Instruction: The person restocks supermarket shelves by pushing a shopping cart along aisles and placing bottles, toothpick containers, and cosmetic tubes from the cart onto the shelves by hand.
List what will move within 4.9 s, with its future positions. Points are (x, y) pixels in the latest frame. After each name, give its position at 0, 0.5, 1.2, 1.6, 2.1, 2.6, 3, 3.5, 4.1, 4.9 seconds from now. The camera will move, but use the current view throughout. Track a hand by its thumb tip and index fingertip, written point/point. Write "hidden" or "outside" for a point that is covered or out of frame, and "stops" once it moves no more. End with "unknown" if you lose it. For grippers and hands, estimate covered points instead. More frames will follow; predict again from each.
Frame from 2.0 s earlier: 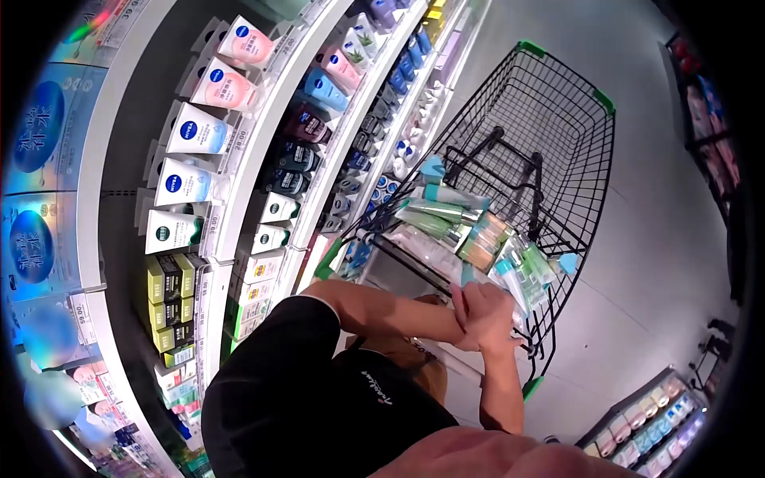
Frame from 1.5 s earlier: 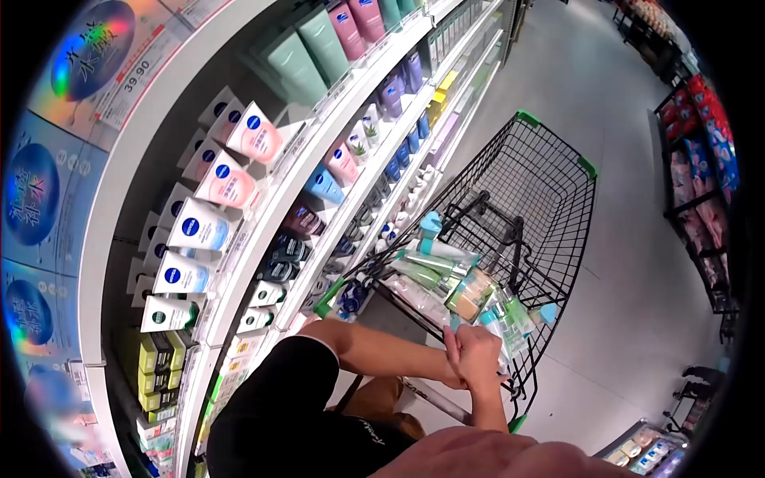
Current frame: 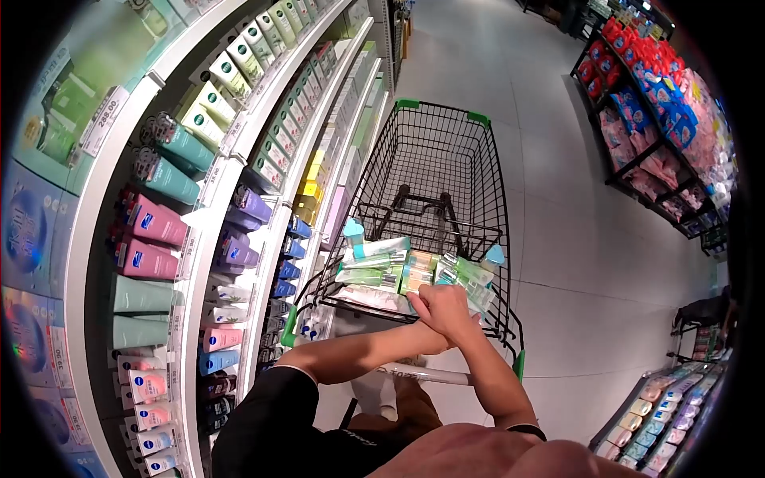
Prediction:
black wire shopping cart: (421, 239) (437, 186) (432, 114) (411, 80) (418, 54) (424, 27) (429, 18) (434, 15) (456, 11) (459, 7)
left hand: (459, 345)/(468, 329) (460, 274)/(469, 259) (457, 219)/(466, 209) (446, 186)/(454, 177) (460, 145)/(464, 139) (471, 106)/(473, 101) (475, 92)/(477, 88) (478, 85)/(480, 82) (482, 74)/(485, 72) (477, 62)/(480, 60)
right hand: (411, 296)/(428, 304) (412, 222)/(429, 231) (412, 152)/(427, 163) (402, 125)/(415, 129) (417, 97)/(430, 100) (430, 57)/(442, 59) (434, 47)/(445, 50) (437, 46)/(448, 49) (444, 32)/(454, 37) (445, 22)/(453, 29)

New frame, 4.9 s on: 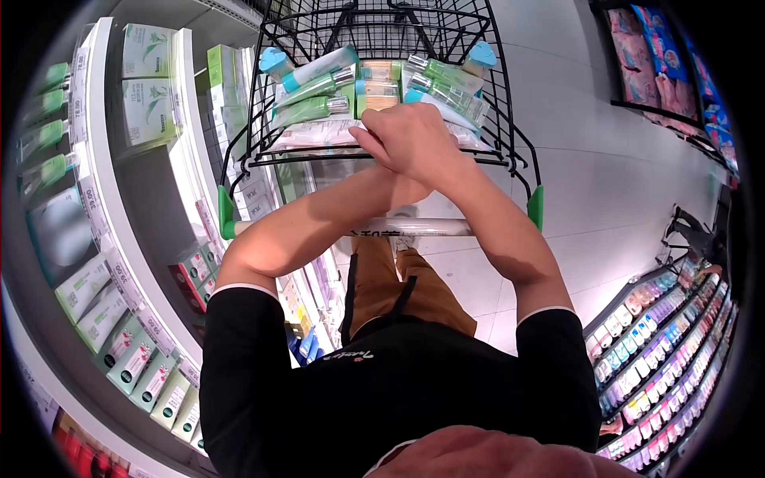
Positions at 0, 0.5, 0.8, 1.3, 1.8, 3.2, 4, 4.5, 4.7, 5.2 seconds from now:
black wire shopping cart: (379, 78) (360, 29) (348, 13) outside outside outside stops
white tube with teal cap: (440, 109) (440, 109) (440, 109) (440, 109) (440, 109) (448, 21) (105, 109) (63, 237) (48, 251) (41, 228)
left hand: (441, 177)/(446, 156) (434, 157)/(439, 136) (433, 158)/(438, 138) (440, 151)/(445, 129) (442, 88)/(444, 67) (391, 59)/(365, 33) (103, 149)/(105, 96) (107, 229)/(86, 233) (87, 243)/(105, 229) (80, 225)/(95, 231)
right hand: (354, 133)/(380, 135) (344, 91)/(369, 97) (345, 83)/(374, 88) (342, 76)/(365, 80) (310, 74)/(332, 55) (455, 34)/(467, 27) (139, 79)/(144, 78) (51, 196)/(79, 222) (43, 216)/(57, 225) (43, 201)/(54, 194)

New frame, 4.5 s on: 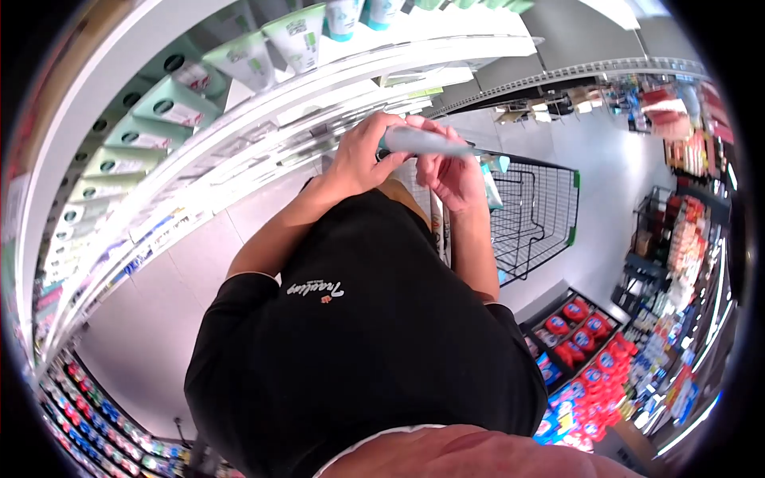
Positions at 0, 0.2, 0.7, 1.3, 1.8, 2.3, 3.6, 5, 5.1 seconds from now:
black wire shopping cart: (502, 215) (502, 215) (502, 215) (502, 215) (502, 215) (502, 215) (502, 215) (525, 248) (527, 249)
white tube with teal cap: (428, 142) (422, 106) (440, 115) (422, 25) (367, 10) (362, 13) stops
left hand: (403, 152)/(402, 123) (410, 150)/(397, 138) (424, 150)/(400, 132) (413, 109)/(364, 28) (394, 94)/(334, 37) (393, 102)/(330, 40) (390, 133)/(348, 61) (500, 246)/(511, 239) (499, 240)/(507, 241)
right hand: (453, 127)/(413, 120) (447, 115)/(428, 113) (455, 119)/(445, 108) (434, 35)/(426, 9) (373, 15)/(370, 14) (367, 18)/(368, 23) (401, 26)/(416, 10) (494, 257)/(485, 259) (499, 259)/(493, 263)

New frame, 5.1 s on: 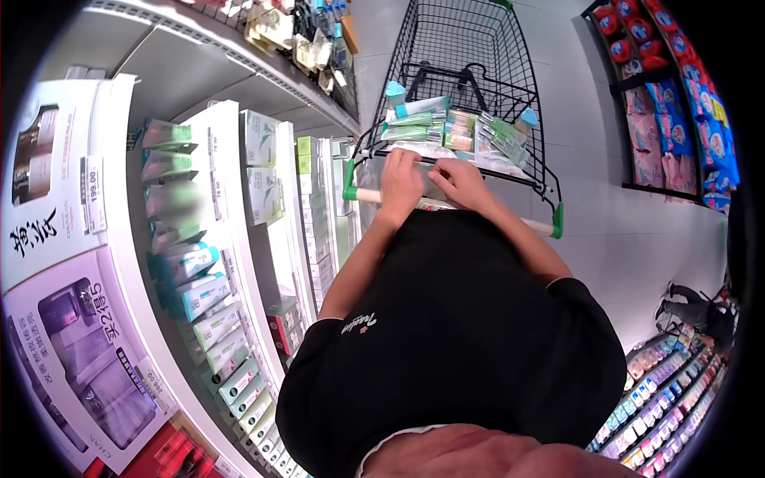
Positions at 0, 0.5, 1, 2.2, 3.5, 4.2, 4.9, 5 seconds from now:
black wire shopping cart: (460, 110) (495, 89) (369, 114) stops
white tube with teal cap: (422, 108) (422, 108) (422, 108) (444, 92) (358, 138) (220, 206) (192, 258) (192, 256)
left hand: (413, 168)/(416, 160) (430, 149)/(438, 143) (444, 149)/(444, 145) (446, 156)/(439, 156) (366, 171)/(344, 167) (251, 245)/(212, 260) (236, 261)/(206, 289) (237, 260)/(207, 287)
right hand: (431, 176)/(440, 177) (451, 165)/(460, 162) (460, 118)/(458, 105) (472, 90)/(472, 88) (362, 135)/(351, 133) (233, 215)/(228, 207) (209, 266)/(202, 257) (209, 265)/(203, 254)

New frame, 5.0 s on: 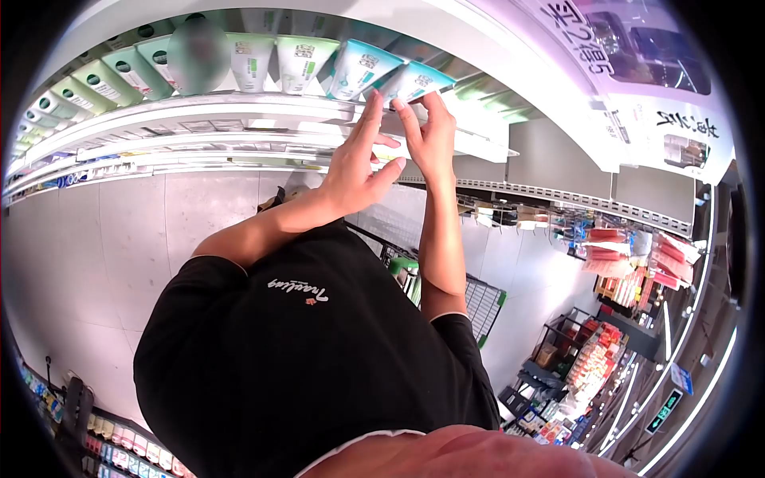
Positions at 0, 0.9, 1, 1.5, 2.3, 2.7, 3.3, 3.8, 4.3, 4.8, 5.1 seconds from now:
black wire shopping cart: (471, 305) (471, 305) (471, 305) (471, 305) (454, 359) (441, 357) (445, 338) stops
green tube with silver cap: (397, 351) (397, 351) (397, 351) (397, 351) (397, 351) (397, 351) (404, 357) (404, 344) (431, 360) (416, 345) (427, 349)
left hand: (400, 163)/(377, 93) (395, 187)/(402, 127) (403, 200)/(421, 161) (434, 236)/(452, 217) (425, 323)/(438, 330) (415, 319)/(420, 326) (421, 327)/(421, 324) (417, 328)/(418, 322) (424, 336)/(436, 323) (437, 328)/(427, 322) (440, 325)/(430, 324)
right hand: (395, 103)/(407, 97) (433, 127)/(447, 110) (433, 152)/(435, 139) (438, 220)/(421, 220) (399, 355)/(385, 359) (384, 373)/(379, 376) (396, 354)/(401, 356) (389, 348)/(400, 350) (434, 363)/(434, 354) (427, 344)/(419, 329) (440, 359)/(431, 340)

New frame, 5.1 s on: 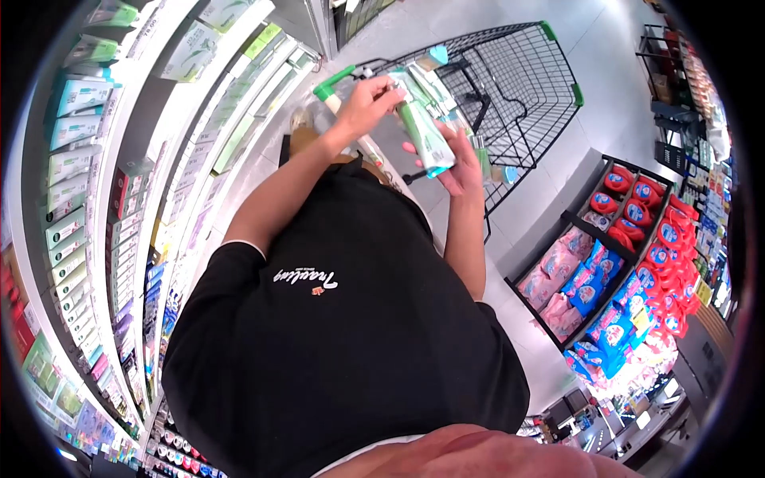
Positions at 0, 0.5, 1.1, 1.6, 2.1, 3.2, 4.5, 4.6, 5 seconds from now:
green tube with silver cap: (423, 131) (385, 96) (258, 46) (265, 61) (274, 57) (106, 26) (109, 56) stops
left hand: (404, 91)/(397, 102) (345, 96)/(339, 89) (263, 63)/(256, 55) (266, 81)/(255, 73) (270, 86)/(257, 57) (150, 97)/(138, 75) (152, 97)/(146, 77) stops
right hand: (462, 129)/(425, 116) (435, 84)/(413, 84) (262, 3)/(263, 10) outside (311, 39)/(305, 40) (101, 41)/(106, 26) (102, 66)/(112, 47) stops

